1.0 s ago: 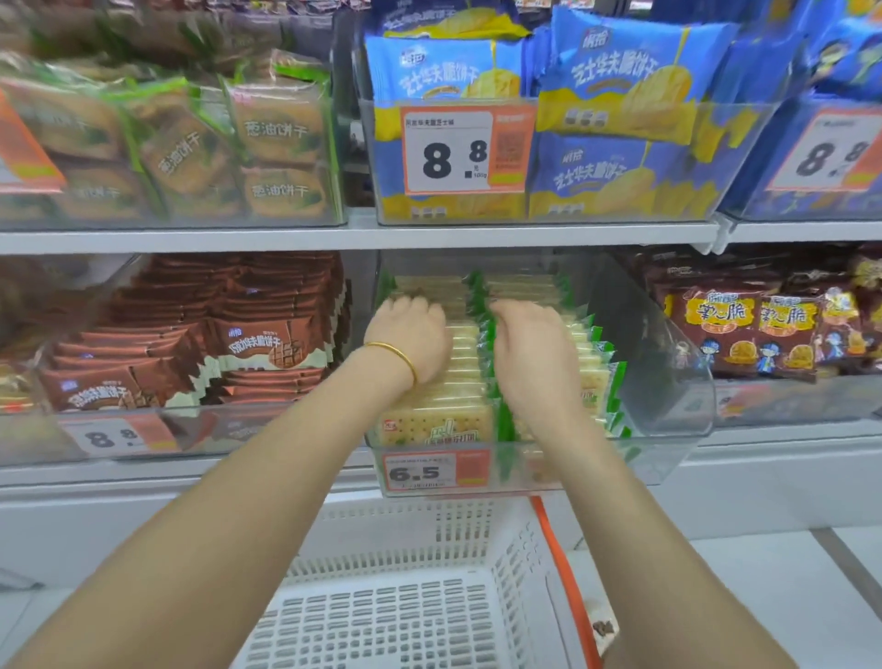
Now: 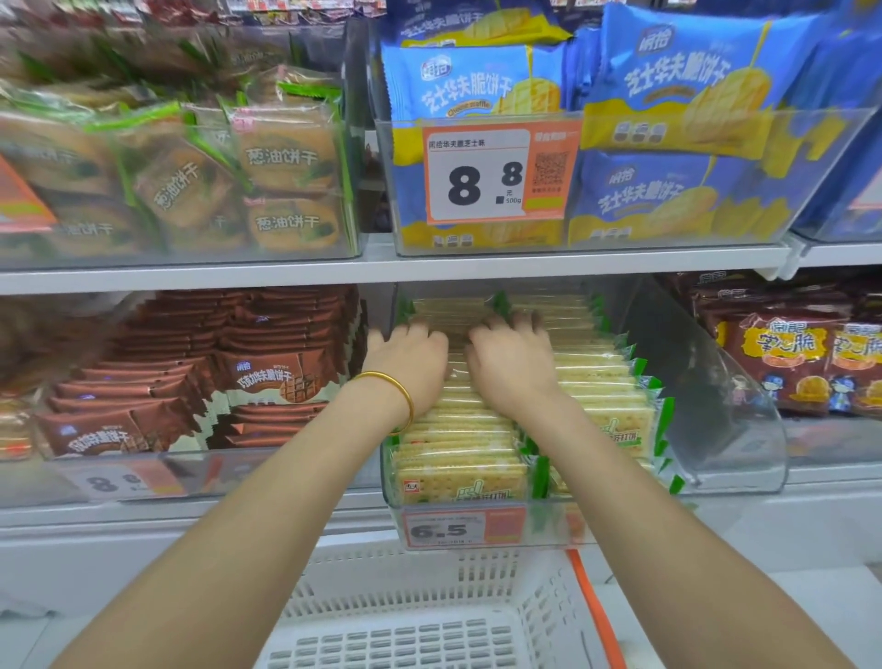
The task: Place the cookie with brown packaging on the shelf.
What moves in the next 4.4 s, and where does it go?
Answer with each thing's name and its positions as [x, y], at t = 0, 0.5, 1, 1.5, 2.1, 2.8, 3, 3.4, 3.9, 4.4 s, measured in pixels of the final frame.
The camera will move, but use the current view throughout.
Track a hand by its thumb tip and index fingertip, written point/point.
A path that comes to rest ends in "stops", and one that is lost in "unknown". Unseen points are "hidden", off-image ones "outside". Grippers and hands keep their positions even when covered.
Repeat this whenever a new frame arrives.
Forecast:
clear bin of green-edged cracker packs: [565, 411] [565, 411] [565, 411] [565, 411] [565, 411] [565, 422] [563, 421] [557, 399] [549, 379] [548, 380]
left hand: [444, 359]/[432, 344] [492, 388]/[459, 344] [512, 363]/[485, 331] [597, 377]/[566, 334] [607, 381]/[576, 334] [535, 475]/[517, 411] [561, 508]/[560, 493] [558, 458]/[551, 472] [546, 433]/[541, 439] [539, 442]/[537, 443]
right hand: [480, 351]/[477, 345] [548, 366]/[571, 351] [592, 347]/[608, 336] [641, 298]/[609, 314] [679, 354]/[653, 352] [587, 492]/[579, 477] [594, 516]/[591, 502] [582, 466]/[579, 461] [565, 438]/[562, 435] [564, 443]/[561, 440]

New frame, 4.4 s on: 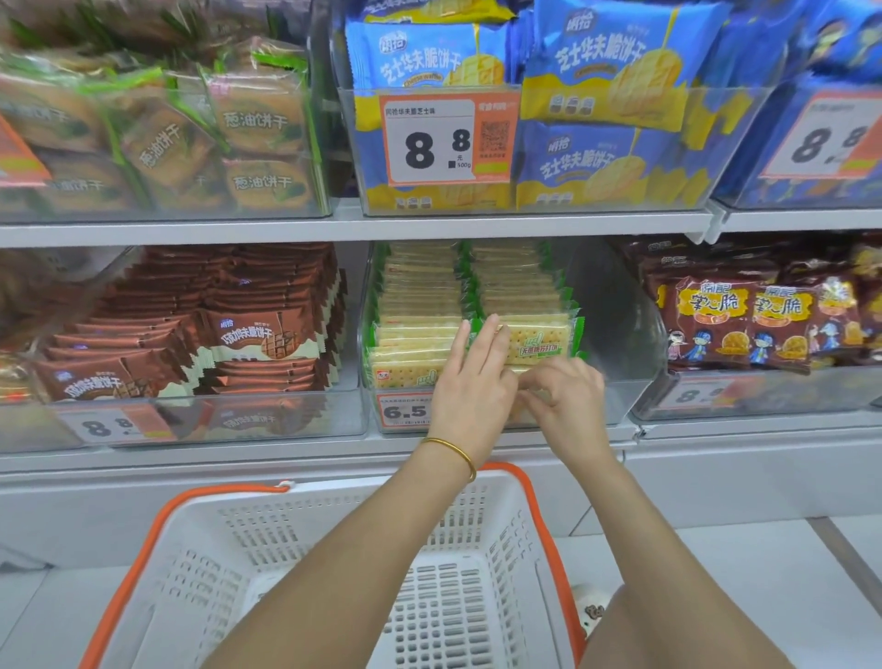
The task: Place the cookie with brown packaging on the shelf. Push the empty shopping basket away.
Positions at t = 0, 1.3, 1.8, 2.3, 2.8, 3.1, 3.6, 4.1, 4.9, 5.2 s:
clear bin of green-edged cracker packs: [507, 338] [496, 364] [496, 364] [496, 364] [496, 364] [496, 364] hidden hidden hidden hidden
white shopping basket with orange handles: [351, 586] [351, 586] [307, 603] outside outside outside outside outside hidden hidden
left hand: [496, 392]/[494, 392] [443, 594]/[453, 566] outside outside outside outside outside outside unknown
right hand: [519, 392]/[517, 391] [497, 555]/[501, 505] [510, 548]/[500, 520] [489, 640]/[450, 598] [341, 602]/[305, 541] [330, 556]/[323, 524] [315, 575]/[328, 561] outside unknown

